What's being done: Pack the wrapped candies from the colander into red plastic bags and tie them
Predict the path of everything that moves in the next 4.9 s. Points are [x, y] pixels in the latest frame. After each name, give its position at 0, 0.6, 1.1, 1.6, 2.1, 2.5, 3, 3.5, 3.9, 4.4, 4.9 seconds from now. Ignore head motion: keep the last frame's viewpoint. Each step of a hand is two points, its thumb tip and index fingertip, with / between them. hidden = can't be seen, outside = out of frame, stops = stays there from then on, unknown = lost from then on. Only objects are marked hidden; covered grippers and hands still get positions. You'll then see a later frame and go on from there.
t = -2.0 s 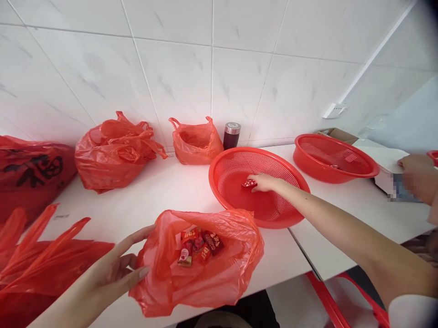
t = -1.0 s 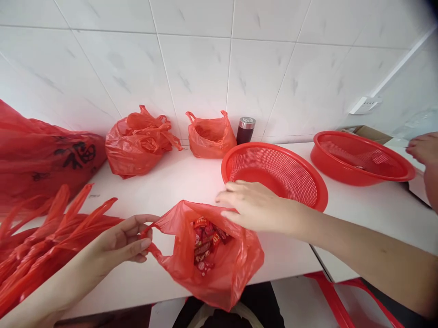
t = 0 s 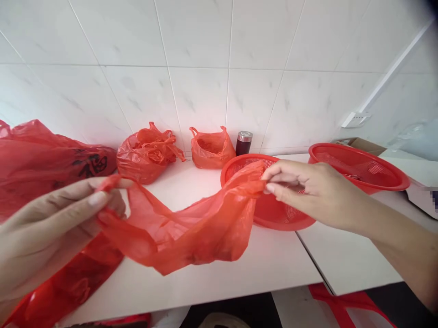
red plastic bag with candies: [192, 230] [194, 212] [180, 225] [180, 218] [181, 250] [185, 255] [186, 275] [185, 239] stops
left hand: [111, 193]/[118, 189] [194, 187]/[201, 157] [184, 166]/[179, 190] [166, 197]/[182, 195] [170, 228]/[191, 215] [131, 236]/[131, 261] [190, 247]/[188, 247] [183, 213]/[175, 230] [185, 214]/[179, 227] stops
right hand: [268, 191]/[262, 190] [215, 159]/[214, 152] [195, 175]/[196, 179] [184, 182]/[174, 179] [181, 224]/[187, 228] [219, 234]/[224, 245] [204, 250]/[199, 238] [211, 220]/[196, 218] [209, 221]/[197, 215] [198, 221]/[198, 223] [201, 224]/[193, 227]

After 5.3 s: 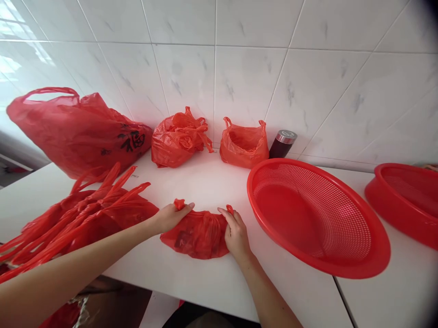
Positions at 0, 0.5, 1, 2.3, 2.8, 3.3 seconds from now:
red plastic bag with candies: [198, 234] [205, 250] hidden hidden hidden outside
left hand: [193, 203]/[185, 221] [204, 237]/[207, 228] outside unknown
right hand: [231, 222]/[216, 209] [229, 228]/[220, 215] [214, 230]/[212, 225] [127, 285]/[114, 286] [124, 292]/[104, 281] [111, 310]/[64, 319]

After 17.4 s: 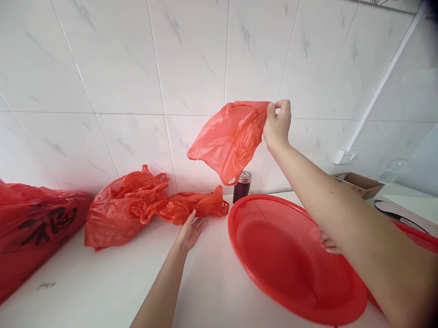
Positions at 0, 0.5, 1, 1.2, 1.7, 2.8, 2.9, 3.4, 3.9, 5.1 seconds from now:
open red plastic bag: [231, 139] [225, 152] [226, 209] [231, 222] [238, 266] outside outside outside outside outside
handful of red wrapped candies: [321, 271] [321, 271] [321, 271] [321, 271] [321, 271] [321, 271] [321, 271] [321, 271] [321, 271] [315, 262]
left hand: [197, 211]/[198, 212] [210, 246]/[210, 251] unknown
right hand: [271, 101]/[270, 110] [267, 99]/[265, 112] [260, 140]/[264, 150] [257, 155]/[260, 163] [255, 200]/[259, 198] outside outside outside outside/[267, 288] [318, 273]/[308, 240]

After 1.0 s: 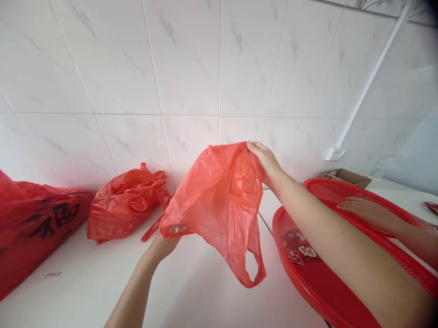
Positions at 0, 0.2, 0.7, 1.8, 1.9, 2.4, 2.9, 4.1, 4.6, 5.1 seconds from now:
open red plastic bag: [219, 200] [224, 212] [228, 248] outside outside [231, 320] [226, 313] outside outside outside
handful of red wrapped candies: [296, 249] [296, 249] [296, 249] [296, 249] [296, 249] [296, 249] [296, 249] [301, 248] [290, 241] [274, 265]
right hand: [249, 137]/[253, 147] [247, 151]/[250, 158] [246, 192]/[249, 190] [268, 296]/[259, 291] [257, 325]/outside outside outside/[257, 271] [304, 258]/[296, 229] [334, 226]/[331, 221] unknown

